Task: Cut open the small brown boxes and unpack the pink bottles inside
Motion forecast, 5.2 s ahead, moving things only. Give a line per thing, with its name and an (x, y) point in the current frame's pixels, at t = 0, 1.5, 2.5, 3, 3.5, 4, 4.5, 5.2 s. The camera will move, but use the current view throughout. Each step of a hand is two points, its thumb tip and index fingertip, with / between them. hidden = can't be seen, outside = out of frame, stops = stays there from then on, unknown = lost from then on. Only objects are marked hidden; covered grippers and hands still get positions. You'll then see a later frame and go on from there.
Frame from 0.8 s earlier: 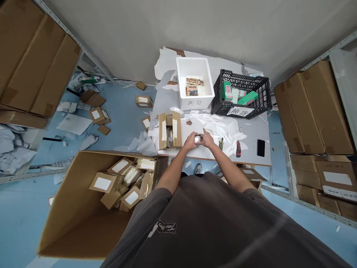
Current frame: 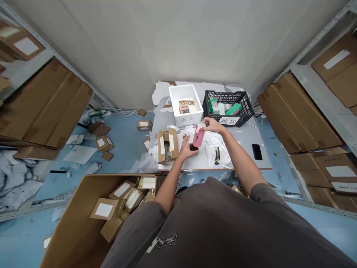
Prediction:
pink bottle: (199, 137) (206, 124) (202, 128) (202, 128) (201, 137) (194, 140) (192, 142) (195, 145)
right hand: (200, 131)/(204, 125) (206, 136)/(205, 118) (201, 140)/(203, 121) (202, 141)/(204, 122) (200, 146)/(202, 128) (201, 149)/(200, 141) (197, 147)/(199, 148) (198, 148)/(199, 148)

